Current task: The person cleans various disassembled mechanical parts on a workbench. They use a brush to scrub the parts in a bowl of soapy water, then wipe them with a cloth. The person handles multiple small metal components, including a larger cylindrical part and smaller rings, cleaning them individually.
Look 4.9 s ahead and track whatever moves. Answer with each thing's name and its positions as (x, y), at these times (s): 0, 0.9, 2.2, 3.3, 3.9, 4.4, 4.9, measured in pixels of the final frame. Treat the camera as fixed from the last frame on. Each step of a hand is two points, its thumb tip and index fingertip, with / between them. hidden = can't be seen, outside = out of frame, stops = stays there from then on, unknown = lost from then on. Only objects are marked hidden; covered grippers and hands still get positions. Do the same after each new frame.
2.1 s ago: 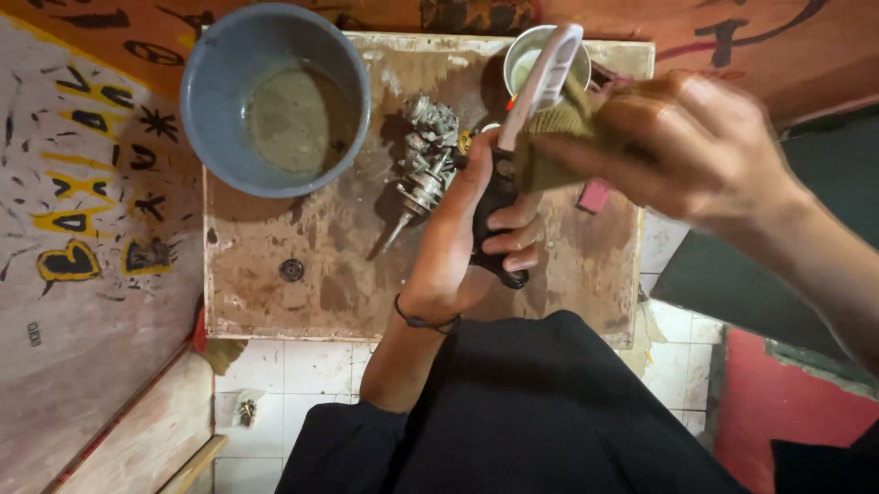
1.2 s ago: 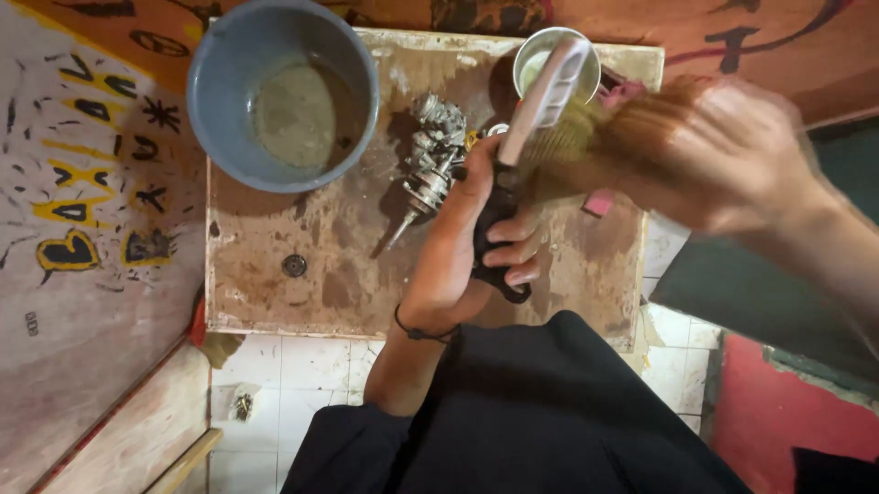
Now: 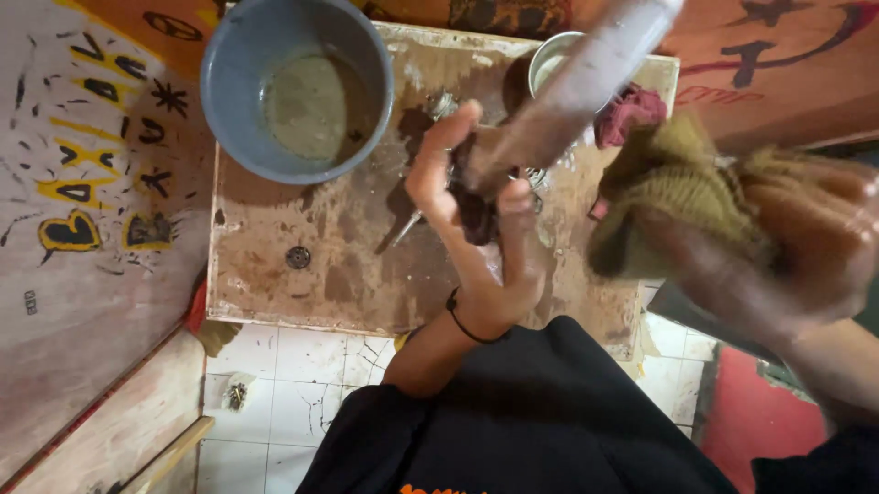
silver and black metal lever part: (543, 126) (561, 142) (583, 143) (545, 145) (551, 102) (553, 121) (565, 104)
olive green cloth: (666, 199) (623, 161) (649, 153) (617, 68) (612, 93) (610, 108) (606, 120)
left hand: (511, 183)/(452, 129) (546, 203)/(496, 154) (572, 207)/(525, 142) (579, 184)/(473, 123) (500, 76)/(498, 100) (532, 86)/(503, 87) (546, 90)/(521, 97)
right hand: (665, 221)/(692, 193) (658, 164)/(669, 166) (621, 173)/(647, 170) (605, 89)/(607, 79) (663, 84)/(637, 61) (636, 81)/(631, 72) unknown

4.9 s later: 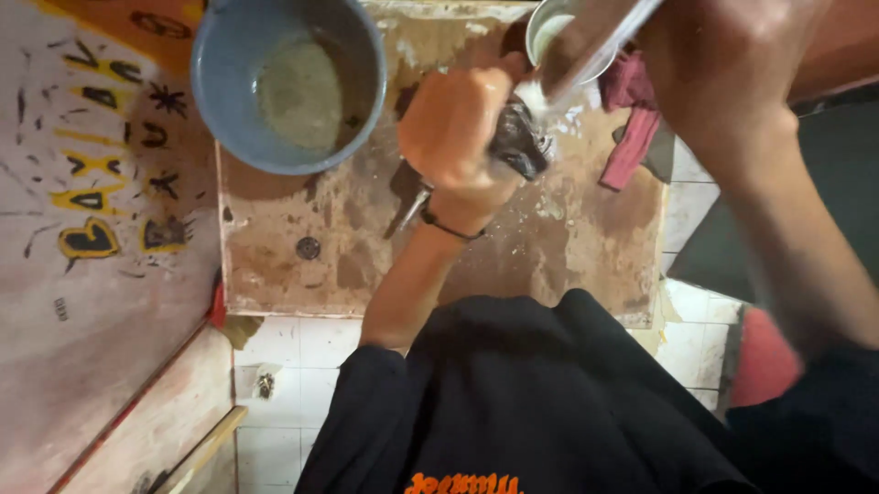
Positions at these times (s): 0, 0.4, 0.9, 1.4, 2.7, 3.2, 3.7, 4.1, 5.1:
silver and black metal lever part: (549, 89) (584, 67) (500, 78) (505, 60) (534, 117) (533, 101) (550, 58) (545, 72) (542, 51)
olive green cloth: (598, 104) (596, 114) (573, 54) (612, 24) (611, 75) (587, 53) (541, 66) (590, 76) (575, 54)
left hand: (529, 76)/(505, 85) (550, 92)/(507, 56) (528, 94)/(508, 66) (522, 80)/(507, 81) (566, 145)/(559, 143) (550, 129)/(521, 105) (561, 127)/(562, 110) (520, 157)/(529, 78) (509, 124)/(501, 105)

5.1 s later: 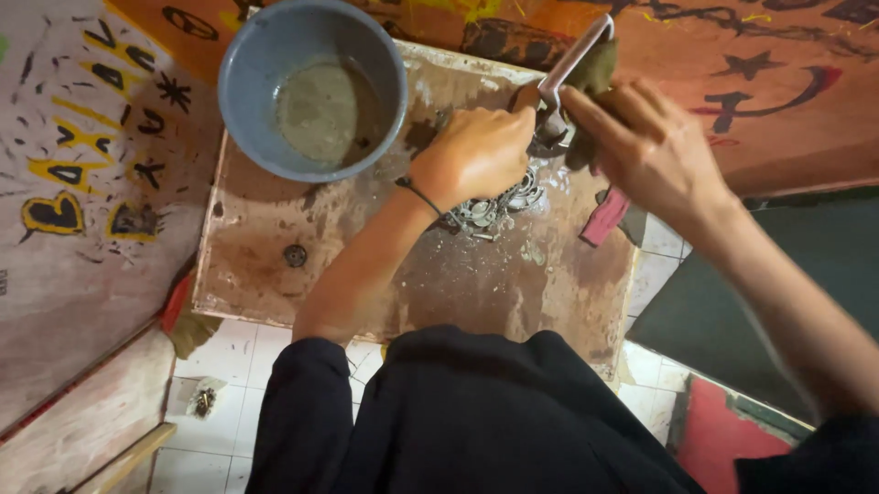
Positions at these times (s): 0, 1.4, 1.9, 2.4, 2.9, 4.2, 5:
silver and black metal lever part: (554, 93) (556, 86) (567, 83) (553, 76) (561, 83) (561, 73) (560, 65)
olive green cloth: (588, 96) (612, 61) (699, 46) (569, 106) (583, 112) (594, 66) (574, 118)
left hand: (517, 152)/(512, 135) (526, 151)/(519, 121) (537, 150)/(532, 89) (530, 152)/(516, 130) (528, 155)/(520, 143) (556, 134)/(540, 102) (559, 115)/(536, 75)
right hand: (597, 129)/(565, 89) (633, 89)/(599, 45) (734, 21)/outside (577, 134)/(575, 94) (584, 130)/(581, 74) (576, 100)/(586, 55) (586, 97)/(576, 103)

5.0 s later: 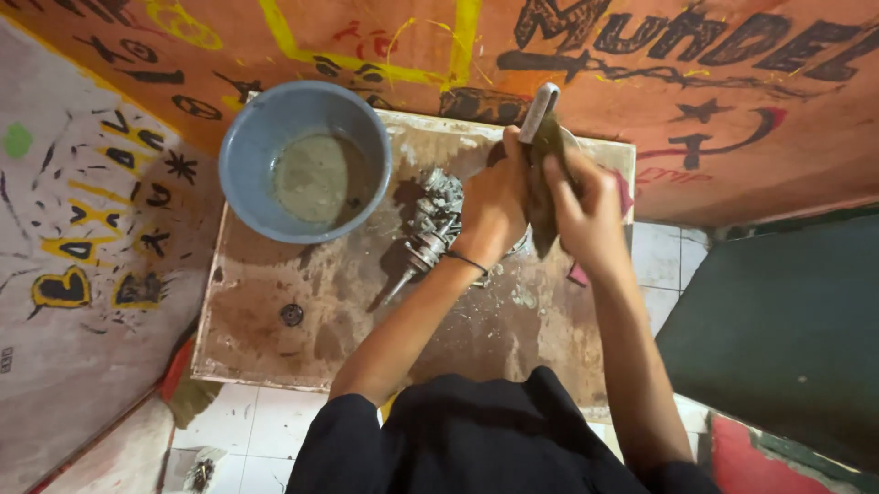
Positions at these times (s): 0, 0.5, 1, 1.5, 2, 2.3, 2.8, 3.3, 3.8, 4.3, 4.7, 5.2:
silver and black metal lever part: (532, 130) (536, 163) (541, 152) (555, 165) (544, 177) (558, 186) (495, 126) (561, 220) (557, 198) (547, 181) (540, 167) (548, 167)
olive green cloth: (545, 178) (548, 202) (568, 153) (574, 162) (569, 175) (569, 185) (529, 135) (594, 174) (610, 151) (574, 164) (582, 167) (599, 154)
left hand: (535, 173)/(512, 139) (528, 184)/(510, 153) (541, 214)/(536, 164) (542, 228)/(538, 202) (543, 243)/(555, 226) (554, 246)/(554, 245) (529, 185)/(522, 164) (557, 264)/(555, 260) (552, 223)/(548, 183) (553, 192)/(544, 153) (546, 188)/(537, 145) (547, 182)/(544, 144)
right hand: (553, 161)/(546, 165) (560, 183)/(556, 159) (566, 182)/(572, 173) (605, 92)/(576, 129) (612, 132)/(569, 116) (600, 105)/(558, 161) (534, 165)/(529, 126) (580, 83)/(561, 143) (681, 83)/(627, 113) (582, 156)/(587, 121) (578, 172)/(573, 145) (601, 157)/(594, 133)

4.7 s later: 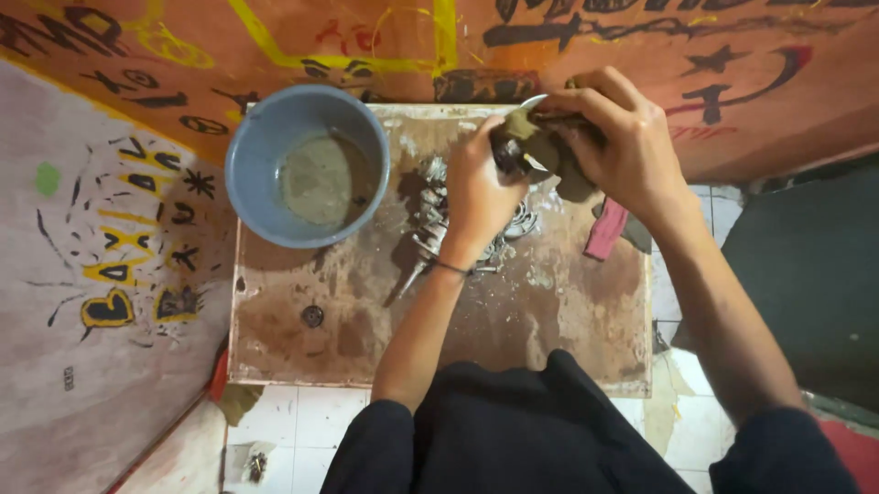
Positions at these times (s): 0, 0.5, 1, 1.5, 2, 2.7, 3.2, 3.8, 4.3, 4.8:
silver and black metal lever part: (519, 148) (527, 147) (537, 112) (548, 114) (540, 105) (561, 88) (549, 100) (501, 67) (488, 128) (503, 125)
olive green cloth: (556, 144) (573, 128) (495, 121) (524, 115) (559, 116) (508, 111) (504, 115) (585, 142) (598, 153) (503, 178)
left hand: (528, 168)/(512, 126) (528, 162)/(520, 124) (522, 144)/(515, 107) (533, 148)/(506, 112) (521, 135)/(509, 86) (524, 129)/(515, 112) (511, 123)/(510, 115) (492, 103)/(485, 86) (457, 105)/(518, 100) (475, 124)/(500, 128)
right hand: (554, 149)/(543, 123) (576, 131)/(563, 107) (561, 158)/(525, 134) (562, 166)/(542, 132) (554, 127)/(560, 93) (536, 158)/(550, 108) (522, 145)/(519, 117) (634, 144)/(618, 131) (640, 163)/(627, 139) (498, 220)/(495, 192)

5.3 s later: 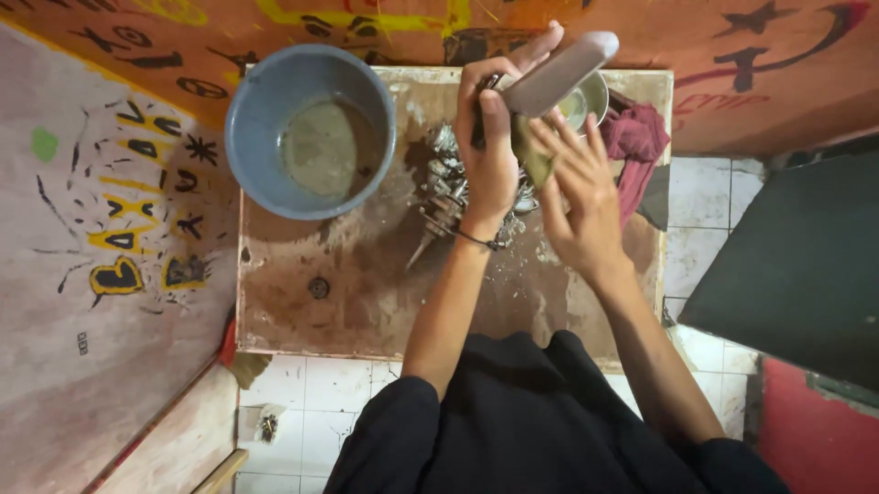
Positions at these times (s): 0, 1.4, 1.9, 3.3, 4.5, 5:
silver and black metal lever part: (533, 93) (532, 178) (517, 169) (552, 113) (497, 122) (511, 129)
olive green cloth: (536, 151) (580, 117) (624, 127) (576, 124) (521, 186) (651, 138)
left hand: (490, 99)/(517, 86) (522, 147)/(543, 145) (519, 153)/(517, 144) (528, 136)/(528, 163) (464, 106)/(521, 110) (493, 129)/(518, 145)
right hand: (536, 184)/(520, 154) (594, 104)/(597, 103) (704, 98)/(677, 75) (600, 151)/(571, 120) (505, 227)/(506, 196) (634, 191)/(621, 172)

